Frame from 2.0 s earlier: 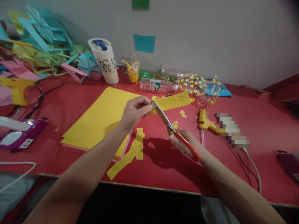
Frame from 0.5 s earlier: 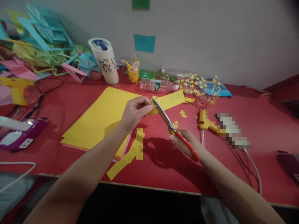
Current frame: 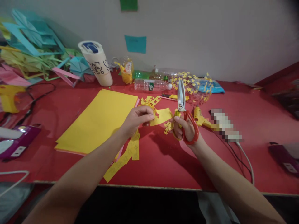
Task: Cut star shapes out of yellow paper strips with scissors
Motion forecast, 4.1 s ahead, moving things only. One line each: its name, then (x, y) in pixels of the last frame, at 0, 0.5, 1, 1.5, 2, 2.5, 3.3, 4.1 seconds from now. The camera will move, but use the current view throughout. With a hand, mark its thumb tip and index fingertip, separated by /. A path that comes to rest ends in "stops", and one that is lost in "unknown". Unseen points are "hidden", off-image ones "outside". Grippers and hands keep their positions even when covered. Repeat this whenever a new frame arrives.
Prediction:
scissors with red and yellow handles: (183, 114) (188, 110) (194, 106) (216, 98) (199, 100) (177, 106) (175, 111) (165, 126)
yellow paper strip with star outlines: (160, 116) (170, 121) (171, 118) (182, 109) (167, 109) (148, 116) (139, 102) (133, 106)
left hand: (155, 117)/(151, 120) (157, 119)/(153, 119) (160, 116)/(155, 119) (162, 126)/(158, 126) (170, 118)/(167, 119) (159, 116)/(154, 128) (154, 99)/(155, 111) (145, 102)/(148, 112)

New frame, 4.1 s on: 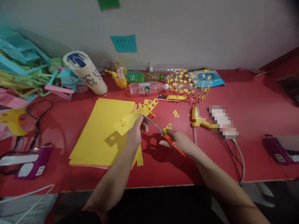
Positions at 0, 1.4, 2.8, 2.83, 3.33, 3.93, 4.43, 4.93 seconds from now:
scissors with red and yellow handles: (164, 134) (164, 134) (163, 135) (163, 135) (163, 135) (176, 126) (172, 132) (165, 133)
yellow paper strip with star outlines: (131, 120) (132, 124) (132, 125) (132, 125) (132, 124) (150, 113) (149, 127) (149, 127)
left hand: (142, 114)/(147, 123) (144, 117)/(147, 126) (144, 116)/(148, 126) (144, 116)/(148, 126) (143, 116)/(148, 127) (135, 115)/(135, 106) (149, 118)/(146, 123) (144, 116)/(143, 124)
right hand: (156, 143)/(167, 140) (156, 141)/(168, 143) (155, 141)/(166, 144) (155, 141)/(166, 144) (155, 141)/(167, 144) (170, 132)/(180, 136) (166, 140)/(176, 141) (160, 138)/(166, 145)

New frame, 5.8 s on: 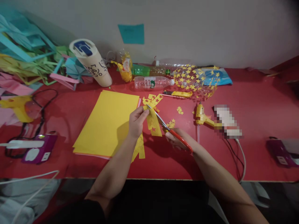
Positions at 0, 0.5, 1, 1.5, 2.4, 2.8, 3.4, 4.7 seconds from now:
scissors with red and yellow handles: (168, 129) (171, 128) (173, 129) (176, 127) (169, 127) (166, 128) stops
yellow paper strip with star outlines: (153, 121) (149, 124) (145, 128) (155, 113) (138, 111) (135, 111) (131, 111) (132, 111)
left hand: (148, 110)/(147, 117) (149, 111)/(147, 116) (150, 113)/(148, 117) (159, 118)/(155, 117) (146, 108)/(151, 116) unknown
right hand: (161, 134)/(170, 140) (166, 135)/(177, 138) (167, 137)/(177, 140) (174, 127)/(175, 142) (160, 133)/(171, 137) (159, 134)/(171, 137) (163, 136)/(169, 141) (163, 136)/(171, 141)

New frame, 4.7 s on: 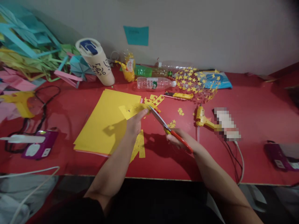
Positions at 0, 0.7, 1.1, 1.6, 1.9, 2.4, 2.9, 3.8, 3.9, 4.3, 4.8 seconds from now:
yellow paper strip with star outlines: (134, 110) (135, 110) (135, 109) (135, 109) (135, 111) (138, 115) (139, 115) (138, 114) (138, 111) (137, 96) (141, 93)
left hand: (147, 109)/(144, 109) (148, 110)/(145, 110) (148, 110)/(145, 109) (148, 110)/(145, 109) (148, 108)/(147, 108) (148, 110)/(149, 108) stops

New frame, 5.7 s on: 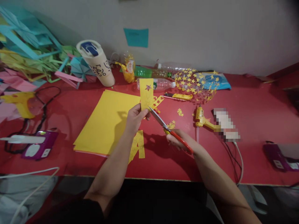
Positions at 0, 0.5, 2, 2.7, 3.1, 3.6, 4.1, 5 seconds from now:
yellow paper strip with star outlines: (147, 95) (147, 95) (149, 96) (146, 96) (138, 99) (139, 100) (139, 100) (154, 93)
right hand: (163, 137)/(172, 142) (163, 137)/(173, 141) (164, 137)/(176, 141) (164, 137)/(175, 140) (162, 133)/(169, 140) (161, 133)/(166, 141) (159, 133)/(167, 142) (160, 134)/(170, 139)

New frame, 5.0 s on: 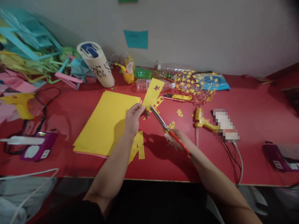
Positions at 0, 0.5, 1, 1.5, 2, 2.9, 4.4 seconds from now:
yellow paper strip with star outlines: (153, 94) (160, 101) (160, 103) (160, 104) (159, 105) (160, 105) (158, 104)
left hand: (146, 106)/(145, 111) (146, 107)/(145, 111) (147, 109)/(146, 112) (147, 109)/(146, 113) (147, 109)/(146, 112) (148, 110)/(146, 113) (147, 113)/(145, 116)
right hand: (160, 135)/(170, 140) (160, 136)/(170, 140) (163, 137)/(171, 142) (162, 136)/(171, 142) (162, 136)/(171, 141) (162, 136)/(172, 141) (164, 138)/(175, 142)

